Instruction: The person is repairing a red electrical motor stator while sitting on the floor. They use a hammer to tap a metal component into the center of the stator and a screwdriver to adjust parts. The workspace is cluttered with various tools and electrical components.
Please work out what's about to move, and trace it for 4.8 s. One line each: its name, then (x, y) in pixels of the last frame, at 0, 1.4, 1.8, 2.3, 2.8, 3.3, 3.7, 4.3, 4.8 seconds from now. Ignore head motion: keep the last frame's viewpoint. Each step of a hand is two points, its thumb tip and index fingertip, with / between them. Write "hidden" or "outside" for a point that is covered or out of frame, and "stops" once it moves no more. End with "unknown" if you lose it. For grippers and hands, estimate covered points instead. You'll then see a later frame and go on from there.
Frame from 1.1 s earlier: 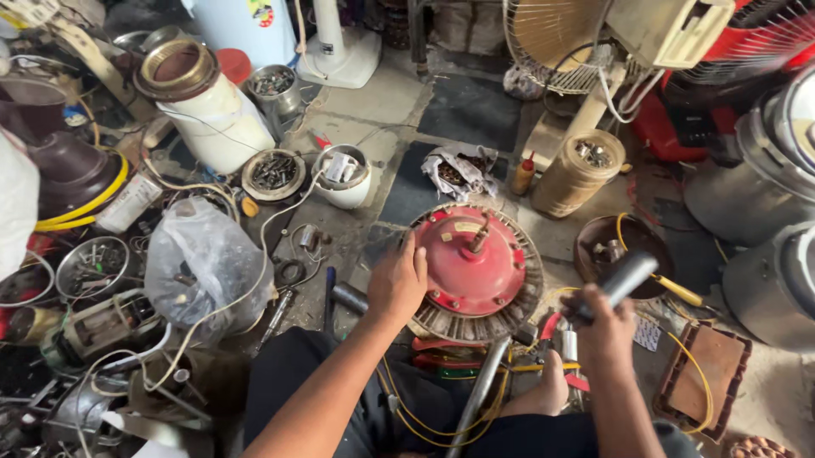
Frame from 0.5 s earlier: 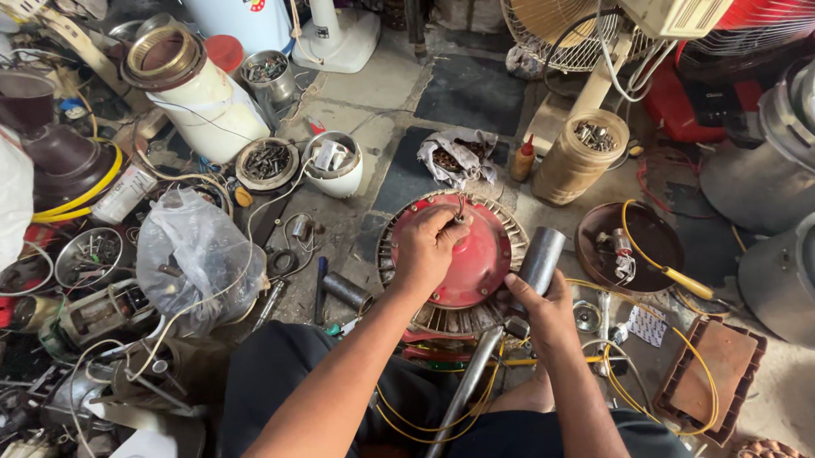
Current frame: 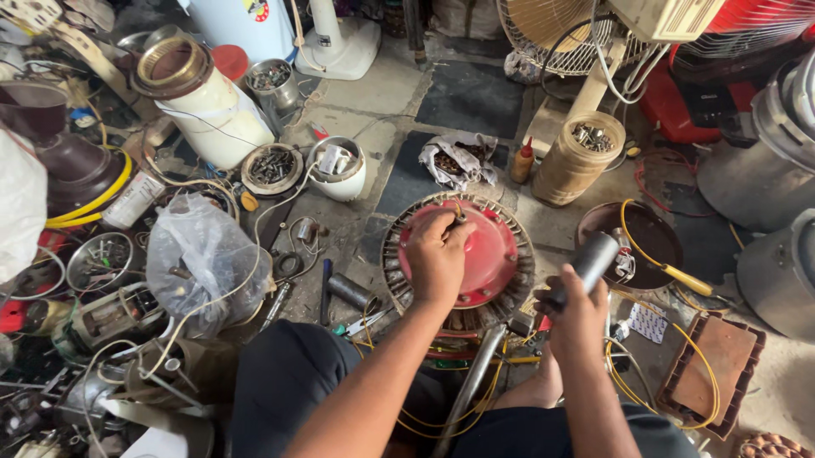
short dark steel pipe: (581, 270) (565, 259) (560, 253) (558, 252) (561, 252) (557, 255) (557, 254) (553, 255) (559, 289)
right hand: (568, 272)/(574, 270) (552, 270)/(548, 264) (552, 270)/(543, 262) (549, 271)/(540, 260) (549, 270)/(542, 260) (546, 273)/(542, 260) (547, 272)/(542, 260) (548, 274)/(543, 259) (551, 291)/(564, 286)

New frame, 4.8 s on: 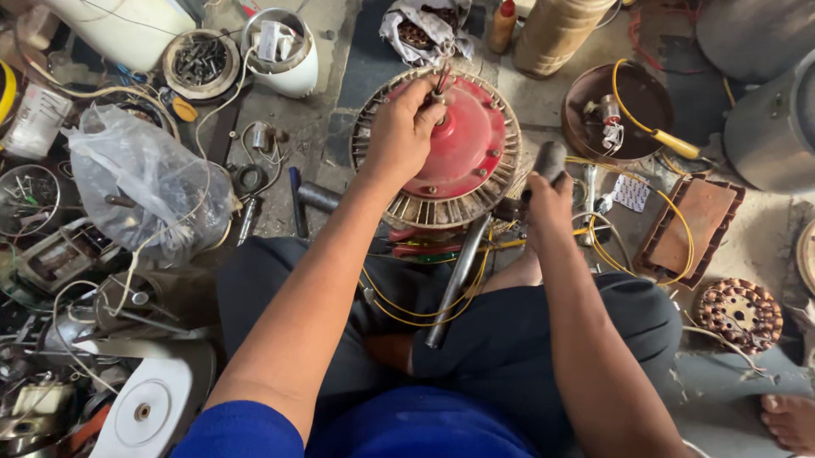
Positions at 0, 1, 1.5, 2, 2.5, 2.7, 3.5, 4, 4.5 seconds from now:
red round motor stator assembly: (437, 146) (427, 150) (423, 140) (423, 148) (423, 143) (416, 141) (402, 134) (405, 131) (410, 132)
short dark steel pipe: (545, 170) (490, 202) (490, 202) (490, 202) (490, 202) hidden hidden hidden hidden
green-handled screwdriver: hidden hidden hidden hidden (434, 268) (564, 171) (371, 44) (371, 52) (373, 53)
left hand: (443, 105)/(442, 87) (460, 47)/(454, 104) (445, 96)/(439, 76) (466, 92)/(426, 88) (446, 96)/(439, 88) (448, 95)/(434, 92) (445, 93)/(435, 68) (460, 104)/(447, 85) (465, 104)/(447, 85)
right hand: (533, 176)/(546, 170) (430, 262)/(427, 251) (401, 235)/(411, 204) (399, 259)/(413, 240) (425, 274)/(426, 248) (553, 181)/(573, 151) (374, 61)/outside (367, 68)/outside (366, 67)/outside

